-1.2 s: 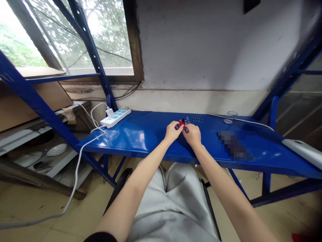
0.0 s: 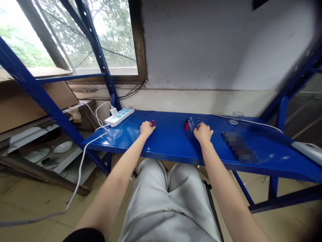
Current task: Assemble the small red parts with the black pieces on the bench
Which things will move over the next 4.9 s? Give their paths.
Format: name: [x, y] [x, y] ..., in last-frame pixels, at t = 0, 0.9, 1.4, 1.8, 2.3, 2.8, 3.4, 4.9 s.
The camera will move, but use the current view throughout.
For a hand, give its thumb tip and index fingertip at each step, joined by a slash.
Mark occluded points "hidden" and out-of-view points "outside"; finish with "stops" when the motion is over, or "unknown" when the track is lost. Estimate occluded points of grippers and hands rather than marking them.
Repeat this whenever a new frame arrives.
small red part: [187, 126] [186, 127] [183, 126] [183, 126] [184, 128] [180, 125] [157, 123] [156, 124]
left hand: [155, 127]/[153, 127] [185, 131]/[188, 127] [181, 126]/[180, 126] [181, 126]/[182, 123] [183, 128]/[185, 127] [179, 122]/[179, 122] [158, 121]/[158, 121] [156, 121]/[157, 121]
right hand: [198, 129]/[197, 126] [191, 131]/[192, 131] [190, 131]/[190, 132] [187, 132]/[188, 132] [186, 130]/[186, 130] [183, 130]/[183, 129] [183, 132]/[182, 133] [183, 132]/[182, 133]

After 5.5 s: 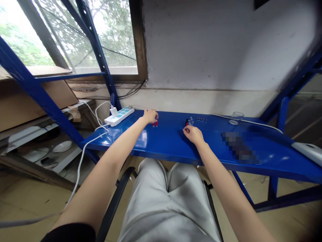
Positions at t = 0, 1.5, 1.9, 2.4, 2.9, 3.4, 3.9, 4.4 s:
small red part: [187, 124] [177, 124] [178, 125] [179, 125] [180, 125] [182, 128] [179, 123] [161, 122]
small clear tube: hidden [190, 125] [184, 126] [183, 127] [183, 127] hidden hidden hidden
left hand: [157, 121]/[157, 120] [176, 125]/[176, 125] [176, 126]/[176, 125] [176, 126]/[177, 125] [178, 127]/[180, 123] [181, 129]/[182, 128] [176, 121]/[177, 121] [160, 119]/[160, 119]
right hand: [184, 130]/[184, 132] [191, 128]/[191, 129] [186, 129]/[186, 131] [186, 130]/[187, 131] [186, 130]/[186, 131] [185, 129]/[185, 128] [184, 128]/[184, 126] [184, 129]/[184, 129]

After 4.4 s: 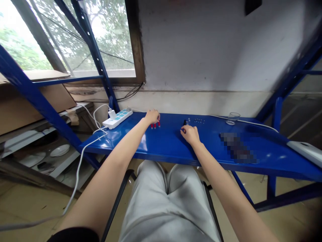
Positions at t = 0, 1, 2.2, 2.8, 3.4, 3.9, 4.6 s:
small black part: [184, 123] [184, 123] [184, 124] [173, 127] [173, 127] [174, 127] [177, 125]
left hand: [158, 121]/[158, 121] [157, 122]/[158, 122] [183, 126]/[184, 125] [174, 128]/[174, 127] [172, 128]/[172, 127] [171, 128]/[172, 127] [174, 129]/[175, 122]
right hand: [182, 130]/[182, 130] [183, 130]/[182, 131] [188, 131]/[187, 128] [185, 130]/[185, 127] [183, 128]/[181, 128] [186, 125]/[184, 125] [184, 124]/[184, 124]

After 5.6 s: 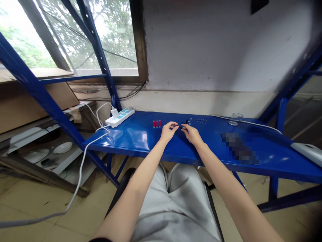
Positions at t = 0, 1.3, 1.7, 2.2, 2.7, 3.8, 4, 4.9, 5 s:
small black part: [180, 126] [164, 124] [163, 124] [163, 123] hidden [162, 123] stops
small black part: [187, 122] [187, 122] [187, 122] [187, 122] [187, 122] [187, 122] [184, 122] [177, 125] [177, 125]
left hand: [178, 127]/[178, 125] [164, 122]/[166, 123] [163, 121]/[165, 122] [162, 121]/[164, 122] [165, 124]/[167, 120] [186, 123]/[188, 121] [183, 123]/[184, 123] [177, 126]/[177, 125] [177, 126]/[177, 125]
right hand: [183, 130]/[180, 125] [184, 130]/[181, 123] [184, 130]/[181, 124] [185, 130]/[181, 124] [193, 127]/[191, 123] [190, 130]/[190, 125] [188, 128]/[188, 124] [185, 126]/[187, 123] [186, 125]/[186, 122]

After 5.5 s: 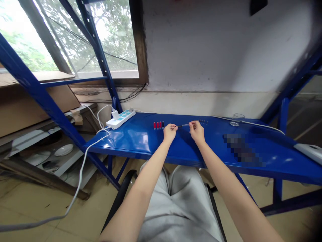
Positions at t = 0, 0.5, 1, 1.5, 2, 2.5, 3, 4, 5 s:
small black part: [179, 127] [184, 128] [177, 118] [169, 124] stops
left hand: [177, 127]/[176, 127] [182, 128]/[181, 127] [177, 118]/[178, 117] [166, 122]/[169, 124] [165, 122]/[168, 122] [170, 120]/[172, 118] [167, 126]/[167, 133] [166, 126]/[167, 133] [160, 122]/[162, 129]
right hand: [190, 123]/[190, 124] [187, 124]/[188, 126] [187, 124]/[185, 124] [185, 125]/[183, 126] [184, 126]/[184, 127] [185, 126]/[184, 127] [186, 127]/[188, 132] [185, 128]/[188, 133] [170, 130]/[171, 128]

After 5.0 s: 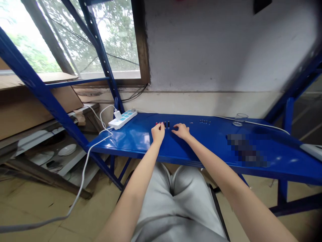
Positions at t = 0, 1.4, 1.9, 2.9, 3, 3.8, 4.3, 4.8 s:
small black part: [169, 124] [181, 125] [181, 127] [180, 127] [180, 127] [171, 125] [176, 128] [177, 129]
left hand: [162, 123]/[165, 130] [178, 126]/[179, 124] [179, 128]/[179, 126] [176, 124]/[177, 132] [175, 124]/[177, 131] [168, 123]/[170, 126] [177, 127]/[178, 128] [177, 126]/[179, 128]
right hand: [172, 131]/[173, 128] [187, 125]/[185, 123] [186, 124]/[184, 130] [185, 124]/[184, 130] [185, 124]/[184, 130] [183, 128]/[181, 128] [178, 131]/[178, 131] [177, 133]/[178, 134]

